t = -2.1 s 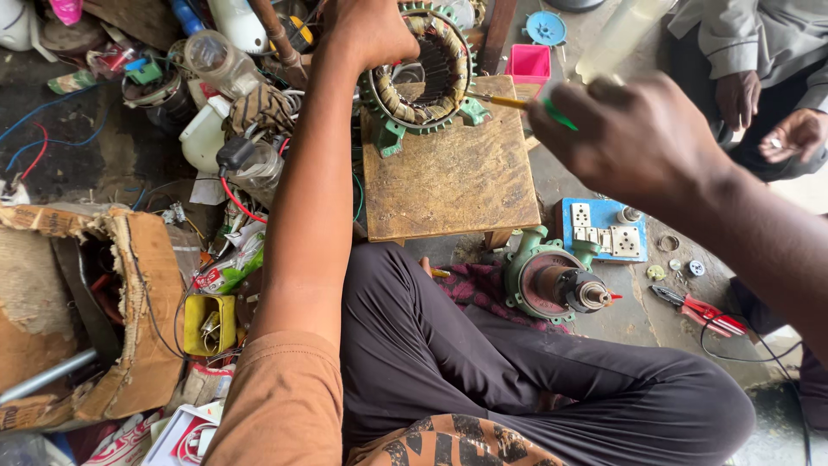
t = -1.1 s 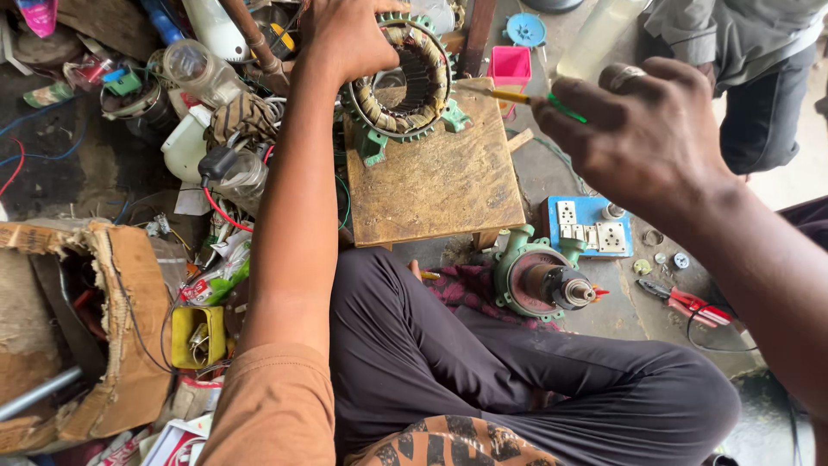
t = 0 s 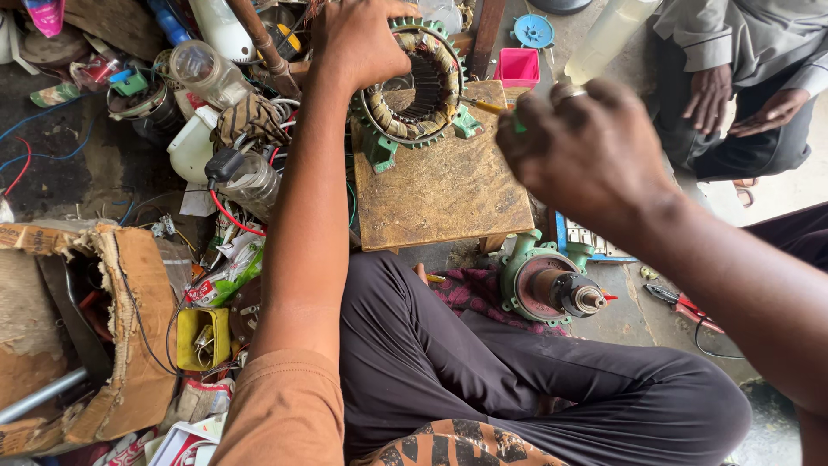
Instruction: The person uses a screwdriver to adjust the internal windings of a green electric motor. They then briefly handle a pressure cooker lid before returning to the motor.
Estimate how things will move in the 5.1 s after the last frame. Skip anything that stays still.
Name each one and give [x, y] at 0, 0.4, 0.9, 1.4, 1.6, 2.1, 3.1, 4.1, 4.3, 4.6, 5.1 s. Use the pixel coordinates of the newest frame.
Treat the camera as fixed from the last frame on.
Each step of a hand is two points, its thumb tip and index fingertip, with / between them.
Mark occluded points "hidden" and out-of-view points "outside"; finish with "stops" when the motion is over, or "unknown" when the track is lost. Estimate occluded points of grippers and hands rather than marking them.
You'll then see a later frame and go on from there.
green electric motor housing with windings: [410, 85] [405, 85] [411, 84] [416, 87] [416, 88] [415, 86] [416, 92] [421, 93] stops
green and yellow screwdriver: [497, 111] [498, 113] [520, 103] [515, 88] [480, 82] [539, 92] [526, 91] [512, 81] [490, 90] [469, 86] [515, 108]
left hand: [390, 60]/[411, 12] [395, 59]/[416, 11] [392, 60]/[415, 15] [394, 58]/[422, 19] [389, 55]/[424, 20] [392, 62]/[419, 23] [397, 65]/[420, 23] [394, 60]/[421, 26] [393, 63]/[421, 18] [397, 58]/[425, 20] [393, 61]/[427, 30]
right hand: [523, 146]/[510, 125] [523, 151]/[509, 118] [548, 144]/[535, 126] [534, 122]/[528, 110] [503, 123]/[515, 128] [561, 133]/[551, 113] [554, 118]/[541, 109] [515, 99]/[538, 88] [492, 110]/[513, 110] [494, 115]/[498, 120] [517, 125]/[529, 117]

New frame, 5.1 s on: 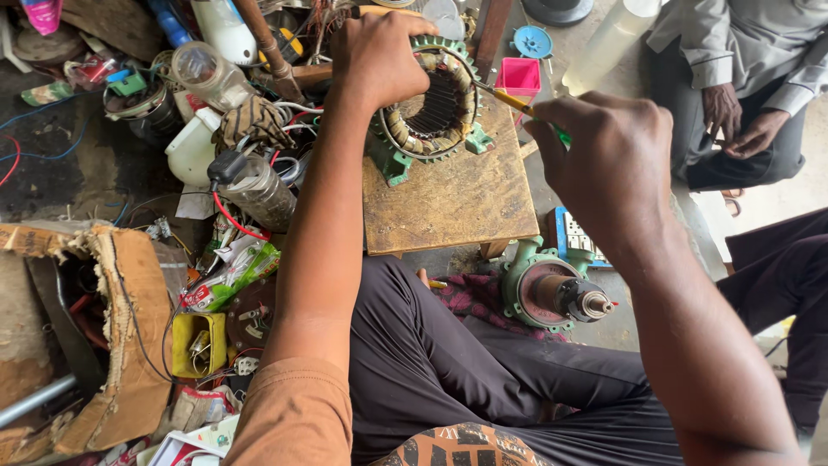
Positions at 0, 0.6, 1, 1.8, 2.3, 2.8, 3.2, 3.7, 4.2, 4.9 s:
green and yellow screwdriver: [524, 109] [513, 110] [491, 113] [520, 91] [506, 64] [475, 98] [505, 97] [488, 77] [489, 91] [530, 104]
right hand: [526, 125]/[537, 117] [516, 127]/[524, 123] [501, 136]/[509, 151] [527, 116]/[534, 100] [516, 80]/[524, 73] [494, 124]/[493, 125] [511, 121]/[518, 114] [514, 80]/[540, 94] [509, 107]/[514, 116] [545, 121]/[564, 116]

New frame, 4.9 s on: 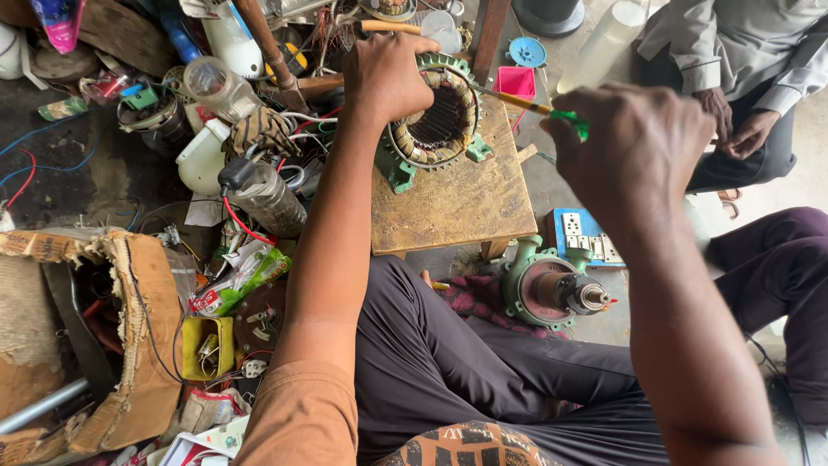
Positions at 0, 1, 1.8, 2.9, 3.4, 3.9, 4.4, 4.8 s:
green and yellow screwdriver: [530, 106] [493, 114] [522, 110] [530, 124] [526, 118] [492, 127] [522, 145] [522, 145]
right hand: [545, 122]/[563, 116] [510, 142]/[519, 141] [538, 121]/[558, 114] [543, 143]/[560, 138] [537, 137]/[555, 130] [503, 148]/[515, 161] [531, 163]/[547, 155] [530, 159]/[547, 146]

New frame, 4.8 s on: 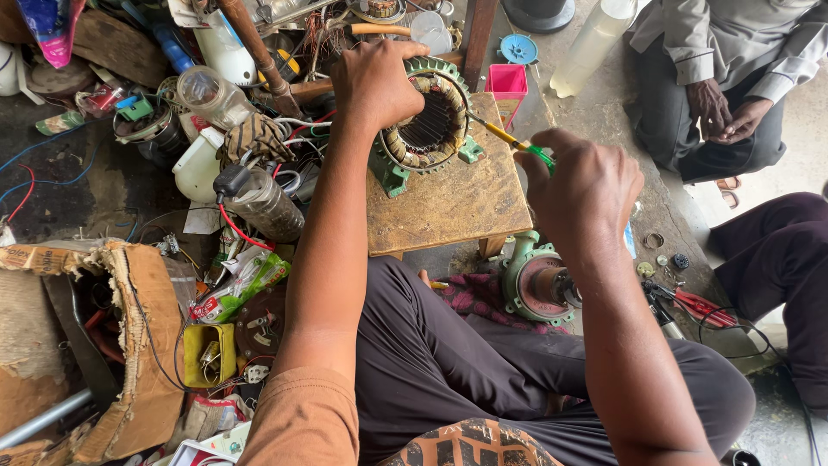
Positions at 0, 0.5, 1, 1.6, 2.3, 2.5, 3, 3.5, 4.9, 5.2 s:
green electric motor housing with windings: [422, 118] [424, 118] [428, 121] [425, 130] [436, 145] [434, 147] [433, 151] [435, 149] [429, 152] [428, 152]
green and yellow screwdriver: [512, 141] [527, 135] [488, 132] [549, 179] [529, 254] [526, 251] [513, 241] [504, 237] [494, 235] [487, 242]
left hand: [397, 90]/[423, 53] [399, 91]/[427, 53] [399, 91]/[429, 55] [417, 131]/[441, 85] [454, 187]/[445, 123] [439, 201]/[420, 148] [440, 199]/[421, 152] [437, 195]/[420, 149] stops
right hand: [521, 155]/[538, 142] [533, 140]/[552, 126] [498, 141]/[509, 147] [553, 205]/[572, 181] [544, 287]/[548, 269] [542, 283]/[544, 267] [530, 275]/[533, 249] [516, 273]/[517, 245] [512, 276]/[512, 249] [495, 280]/[497, 252]

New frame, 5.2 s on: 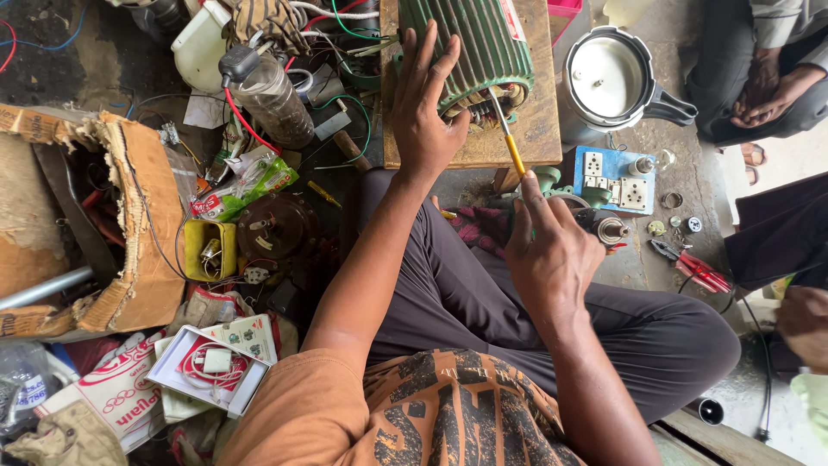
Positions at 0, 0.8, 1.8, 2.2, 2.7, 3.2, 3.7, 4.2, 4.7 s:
green electric motor housing with windings: [467, 52] [504, 64] stops
green and yellow screwdriver: [517, 160] [527, 324] stops
pressure cooker lid: [608, 76] [608, 76] [708, 61] [664, 147] [620, 166] [657, 164] [662, 171] [701, 185] [592, 173]
pressure cooker whistle weight: [598, 83] [598, 83] [665, 89] [725, 179] [685, 165] hidden hidden hidden [658, 189]
left hand: [467, 105]/[456, 44] [502, 230]/[505, 219] [569, 204]/[559, 166] [610, 226]/[630, 156] [580, 238]/[602, 195] [678, 293]/[701, 259] [661, 297]/[684, 282] [612, 213]/[584, 138] [578, 233]/[575, 178]
right hand: [519, 202]/[527, 172] [624, 301]/[612, 279] [684, 176]/[669, 177] [659, 268]/[620, 265] [574, 275]/[581, 245] [565, 278]/[554, 265] [553, 292]/[557, 282] [592, 318]/[574, 287] [560, 278]/[594, 246]

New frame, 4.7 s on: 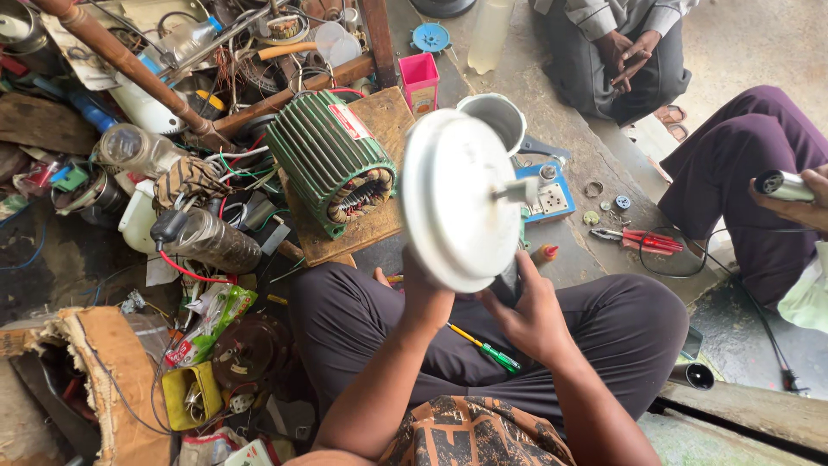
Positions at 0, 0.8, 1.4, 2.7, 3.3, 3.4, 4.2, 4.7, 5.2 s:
pressure cooker lid: [461, 201] [466, 242] [363, 217] [424, 243] [426, 242] [422, 243] [434, 245] [444, 251] [431, 249]
pressure cooker whistle weight: [523, 192] [534, 258] [615, 340] hidden [559, 286] [558, 285] [521, 301] [545, 333] [573, 293]
left hand: [473, 252]/[448, 210] [456, 286]/[463, 244] [381, 284]/[343, 245] [417, 303]/[398, 255] [411, 304]/[390, 252] [409, 303]/[388, 251] [431, 310]/[412, 263] [443, 320]/[427, 276] [432, 319]/[408, 270]
right hand: [481, 296]/[498, 257] [499, 251]/[518, 244] [581, 314]/[589, 305] [456, 278]/[455, 256] [609, 245]/[540, 232] [600, 236]/[532, 223] [482, 287]/[492, 263] [497, 284]/[513, 284] [591, 268]/[561, 278]

